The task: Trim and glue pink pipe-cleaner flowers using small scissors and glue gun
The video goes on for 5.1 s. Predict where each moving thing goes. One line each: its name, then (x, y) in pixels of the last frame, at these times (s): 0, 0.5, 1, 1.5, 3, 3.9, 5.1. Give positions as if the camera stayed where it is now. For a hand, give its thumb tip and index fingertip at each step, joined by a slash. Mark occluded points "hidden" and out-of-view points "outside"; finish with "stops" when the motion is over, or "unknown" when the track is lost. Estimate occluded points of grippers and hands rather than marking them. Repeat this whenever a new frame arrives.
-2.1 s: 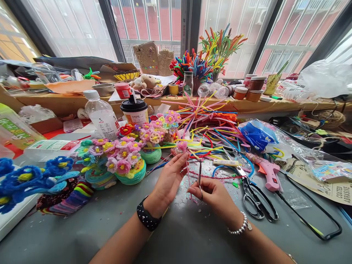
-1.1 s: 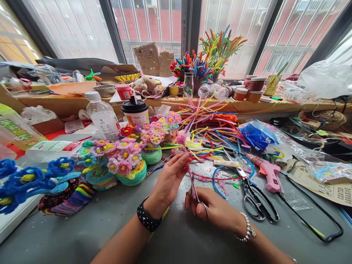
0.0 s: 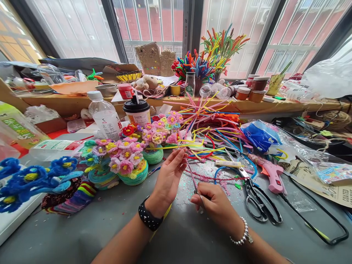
pink pipe-cleaner flower with stem: (175, 139) (173, 139) (178, 138) (186, 139) stops
small silver scissors: (196, 190) (197, 189) (199, 184) (195, 191) (197, 189) (202, 182) (196, 189)
left hand: (183, 153)/(182, 151) (181, 153)/(182, 150) (185, 153)/(186, 151) (192, 158)/(193, 156) (192, 158)/(191, 156) (190, 156)/(189, 154) (189, 157)/(189, 158)
right hand: (189, 194)/(202, 212) (189, 192)/(203, 211) (200, 199)/(197, 207) (197, 211)/(198, 210) (195, 200)/(200, 208) (200, 195)/(200, 201) (186, 196)/(202, 204)

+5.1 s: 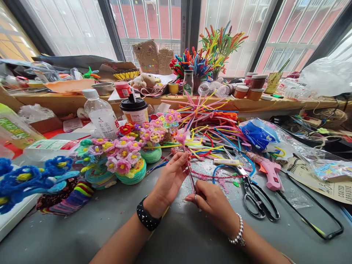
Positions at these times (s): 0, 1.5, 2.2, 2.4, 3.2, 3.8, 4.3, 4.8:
pink pipe-cleaner flower with stem: (181, 137) (187, 143) (183, 141) (182, 140) (184, 139) (180, 138) (175, 140) (176, 138)
small silver scissors: (194, 188) (194, 189) (194, 187) (194, 186) (194, 187) (196, 183) (208, 186) (211, 179)
right hand: (184, 194)/(200, 202) (202, 205)/(194, 214) (193, 197)/(196, 210) (191, 195)/(196, 210) (194, 196)/(195, 212) (192, 192)/(200, 205) (216, 170)/(203, 200) (211, 167)/(209, 191)

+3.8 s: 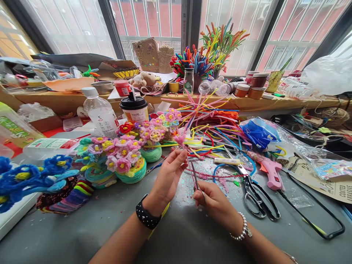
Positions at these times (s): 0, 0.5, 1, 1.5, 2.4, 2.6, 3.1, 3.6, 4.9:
pink pipe-cleaner flower with stem: (180, 137) (175, 138) (176, 137) (179, 140) (193, 176) (192, 178) (187, 178) (197, 194) (199, 200)
small silver scissors: (196, 183) (208, 186) (211, 178) (204, 175) (215, 166) (212, 170) (209, 167) (210, 163) (209, 167)
left hand: (185, 153)/(186, 156) (182, 151)/(183, 152) (182, 151)/(182, 151) (186, 153)/(187, 152) (198, 162)/(201, 159) (199, 162)/(197, 154) (198, 161)/(198, 162) (208, 174)/(207, 179) (211, 178)/(206, 181)
right hand: (193, 191)/(200, 204) (217, 169)/(203, 199) (212, 166)/(209, 190) (194, 180)/(196, 189) (206, 168)/(200, 174) (197, 179)/(198, 176) (200, 175)/(196, 179) (206, 180)/(201, 187) (207, 181)/(206, 192)

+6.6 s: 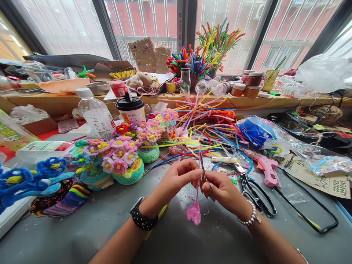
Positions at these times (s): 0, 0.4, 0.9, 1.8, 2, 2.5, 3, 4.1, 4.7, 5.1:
pink pipe-cleaner flower with stem: (194, 212) (192, 214) (193, 213) (195, 218) (195, 218) (197, 219) (197, 216) (193, 216) (194, 218) (200, 215)
left hand: (203, 172)/(198, 179) (206, 175)/(199, 182) (206, 174)/(199, 180) (207, 177)/(200, 181) (207, 176)/(200, 182) (207, 177)/(201, 182) (206, 175)/(200, 181) (207, 178)/(201, 183) (208, 180)/(203, 186) (210, 178)/(204, 184)

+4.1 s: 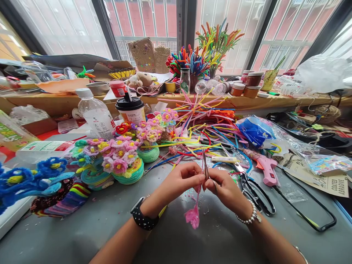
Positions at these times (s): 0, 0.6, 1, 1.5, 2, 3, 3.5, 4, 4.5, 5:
pink pipe-cleaner flower with stem: (193, 215) (194, 216) (200, 214) (193, 210) (201, 209) (196, 209) (193, 213) (195, 212) (200, 213) (195, 217)
left hand: (207, 178)/(200, 182) (208, 180)/(202, 185) (209, 178)/(204, 183) (207, 173)/(203, 178) (204, 170)/(204, 178) (203, 170)/(200, 175) (205, 174)/(201, 180) (205, 173)/(200, 179) (203, 170)/(198, 177) (206, 175)/(198, 179)
right hand: (206, 182)/(205, 191) (206, 181)/(205, 192) (203, 178)/(207, 189) (205, 179)/(206, 190) (207, 181)/(203, 189) (209, 186)/(198, 189) (210, 190)/(198, 193) (205, 188)/(200, 193) (201, 184)/(199, 192) (202, 189)/(199, 195)

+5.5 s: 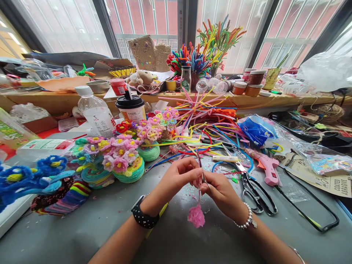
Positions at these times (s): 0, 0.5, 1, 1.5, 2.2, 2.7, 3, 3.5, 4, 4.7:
pink pipe-cleaner flower with stem: (196, 214) (195, 215) (195, 216) (202, 218) (198, 216) (198, 211) (189, 205) (189, 208) (195, 191) (192, 183)
small silver scissors: (202, 173) (202, 173) (203, 173) (204, 169) (205, 169) (207, 166) (213, 161) (226, 157) (236, 154) (204, 167)
left hand: (205, 171)/(197, 177) (204, 172)/(197, 177) (205, 172)/(198, 178) (206, 173)/(201, 180) (206, 173)/(201, 180) (205, 169)/(201, 176) (204, 167)/(201, 176) (210, 176)/(207, 184) (211, 178)/(205, 181) (203, 167)/(198, 171)
right hand: (200, 186)/(203, 194) (200, 184)/(201, 192) (202, 184)/(199, 193) (203, 183)/(198, 192) (203, 181)/(200, 191) (205, 176)/(206, 189) (207, 169)/(208, 183) (214, 161)/(212, 166) (226, 155)/(217, 159) (204, 187)/(202, 192)

